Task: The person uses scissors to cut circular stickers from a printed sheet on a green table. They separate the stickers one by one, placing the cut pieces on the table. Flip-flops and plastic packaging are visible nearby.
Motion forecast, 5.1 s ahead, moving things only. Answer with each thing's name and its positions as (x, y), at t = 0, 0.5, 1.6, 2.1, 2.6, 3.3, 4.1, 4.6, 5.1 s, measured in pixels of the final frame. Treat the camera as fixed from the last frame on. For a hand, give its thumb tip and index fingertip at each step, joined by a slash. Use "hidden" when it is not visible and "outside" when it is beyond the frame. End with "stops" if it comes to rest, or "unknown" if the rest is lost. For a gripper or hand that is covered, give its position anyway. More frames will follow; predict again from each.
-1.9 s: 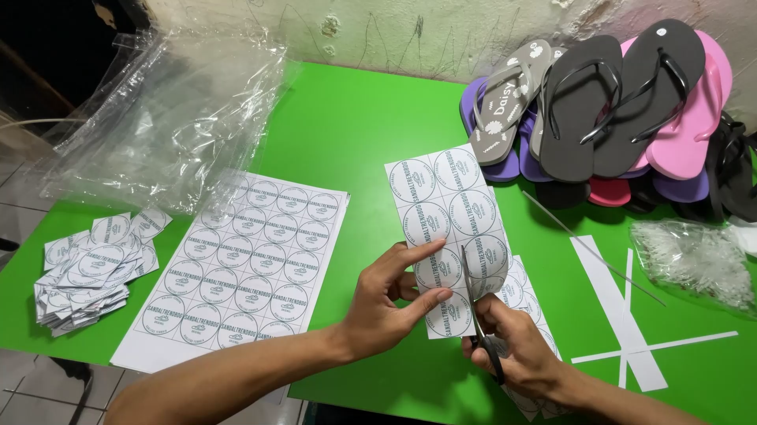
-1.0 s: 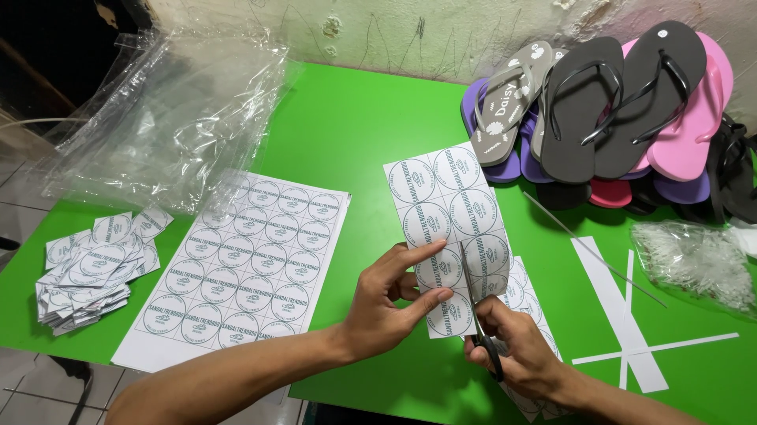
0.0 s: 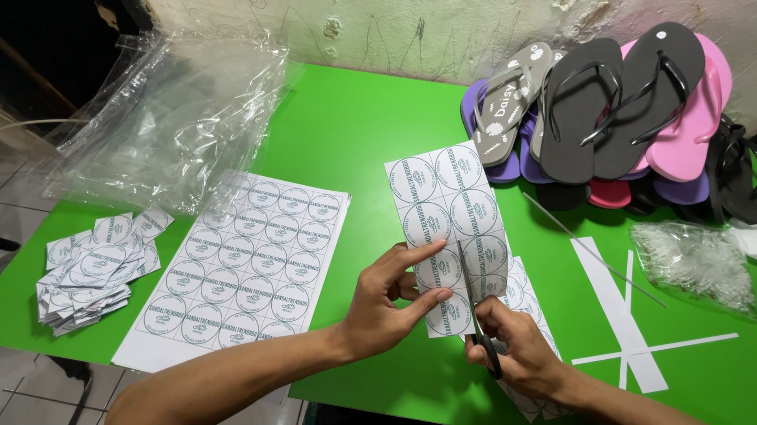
printed sticker sheet section: (447, 237) (440, 239) (454, 269) (453, 269) (451, 266) (450, 267) (449, 266) (449, 265) (449, 286)
left hand: (446, 293)/(441, 242) (430, 269)/(420, 223) (444, 292)/(436, 247) (443, 292)/(435, 246) (443, 291)/(433, 244) (441, 290)/(434, 243) (442, 291)/(434, 242) (443, 291)/(435, 242) (437, 281)/(430, 240)
right hand: (466, 353)/(479, 335) (462, 360)/(475, 336) (467, 352)/(479, 335) (478, 342)/(482, 336) (476, 344)/(480, 338) (475, 349)/(481, 338) (466, 346)/(473, 336) (469, 346)/(481, 335) (473, 363)/(477, 338)

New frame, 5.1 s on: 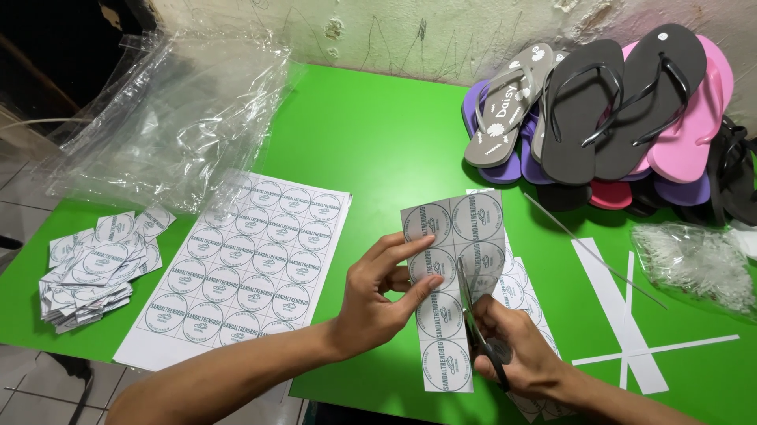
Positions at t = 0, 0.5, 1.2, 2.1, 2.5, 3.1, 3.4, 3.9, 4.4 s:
printed sticker sheet section: (450, 286) (453, 294) (451, 299) stops
left hand: (438, 281)/(431, 239) (444, 290)/(439, 243) (444, 288)/(440, 240) (445, 298)/(440, 254) stops
right hand: (473, 362)/(478, 338) (467, 353)/(476, 333) (474, 355)/(459, 327) (464, 349)/(466, 327) (467, 349)/(471, 331) (470, 346)/(472, 332) stops

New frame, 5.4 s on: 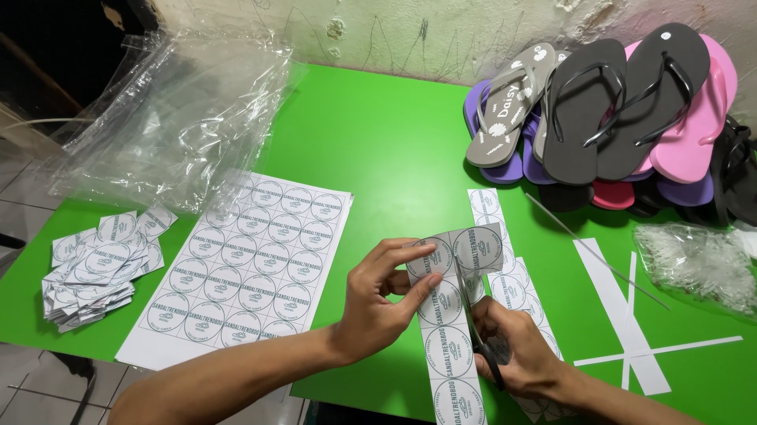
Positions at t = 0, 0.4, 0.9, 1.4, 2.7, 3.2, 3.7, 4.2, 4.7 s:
printed sticker sheet section: (446, 327) (452, 331) (454, 331) (454, 330) (451, 330) (450, 330) (454, 341) stops
left hand: (437, 279)/(433, 251) (444, 289)/(441, 258) (442, 289)/(440, 257) (442, 287)/(439, 256) (441, 287)/(438, 252) (441, 289)/(439, 252) (448, 300)/(449, 264) stops

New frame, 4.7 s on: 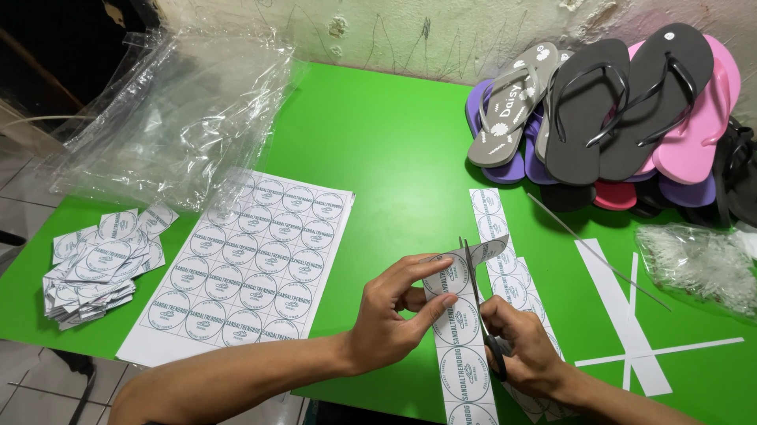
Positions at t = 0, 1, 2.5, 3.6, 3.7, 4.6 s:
black-handled scissors: (481, 319) (481, 310) (531, 264) (510, 294) (498, 305) (479, 333)
printed sticker sheet section: (459, 340) (457, 336) (406, 308) (394, 279) (392, 274) (413, 300)
left hand: (451, 300)/(451, 263) (448, 296)/(448, 259) (429, 256)/(427, 230) (421, 264)/(420, 270) (416, 257)/(413, 266) (439, 284)/(433, 293)
right hand: (472, 348)/(480, 334) (477, 338)/(486, 327) (498, 280)/(515, 252) (508, 314)/(487, 302) (498, 329)/(481, 316) (467, 359)/(480, 344)

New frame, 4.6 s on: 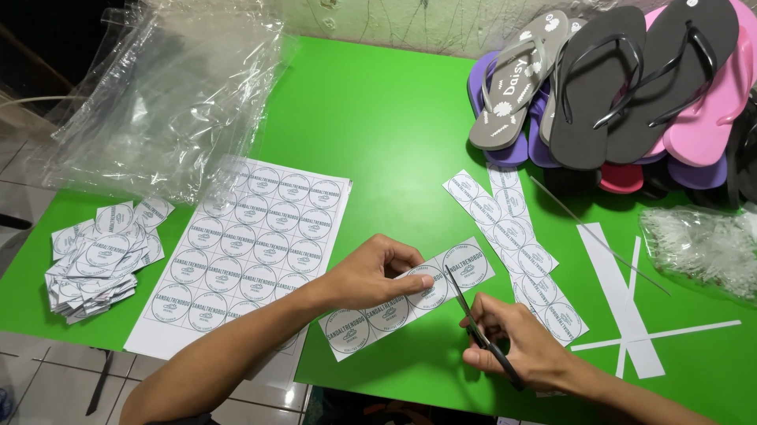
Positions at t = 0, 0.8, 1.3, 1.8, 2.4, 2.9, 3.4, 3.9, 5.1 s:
left hand: (434, 283)/(429, 291) (442, 289)/(440, 305) (442, 288)/(430, 308) (444, 288)/(433, 307) (443, 289)/(432, 307) (442, 291)/(437, 306) (442, 290)/(435, 307) (438, 287)/(436, 298) (438, 284)/(435, 299)

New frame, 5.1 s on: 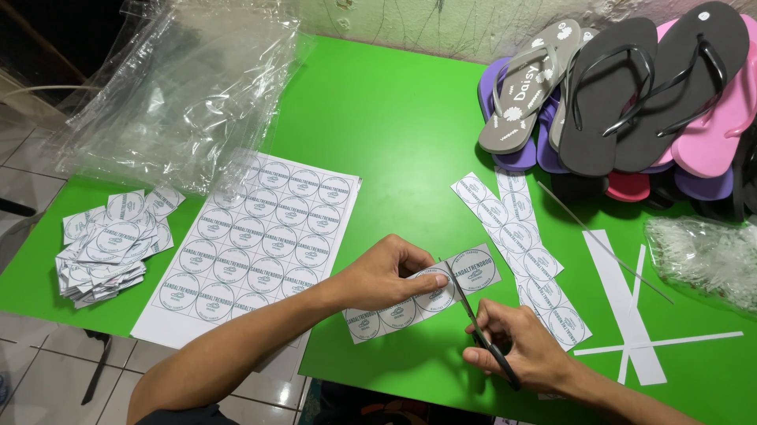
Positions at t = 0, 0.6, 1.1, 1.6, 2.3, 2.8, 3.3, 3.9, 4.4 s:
black-handled scissors: (474, 323) (474, 323) (474, 323) (474, 323) (474, 323) (474, 322) (475, 321) (512, 301) (491, 312)
printed sticker sheet section: (420, 296) (419, 297) (420, 295) (419, 295) (418, 295) (419, 294) (401, 306) (417, 314) (411, 264)
left hand: (447, 281)/(443, 296) (447, 281)/(445, 294) (446, 281)/(443, 295) (446, 282)/(443, 294) (446, 282)/(444, 294) (446, 283)/(444, 295) (447, 282)/(441, 295) (453, 307)/(444, 315) (426, 258)/(420, 269)
right hand: (461, 353)/(484, 342) (460, 354)/(483, 343) (460, 355)/(485, 343) (460, 354)/(483, 344) (460, 354)/(485, 344) (460, 355)/(486, 344) (460, 354)/(488, 343) (478, 318)/(492, 294) (484, 338)/(491, 324)

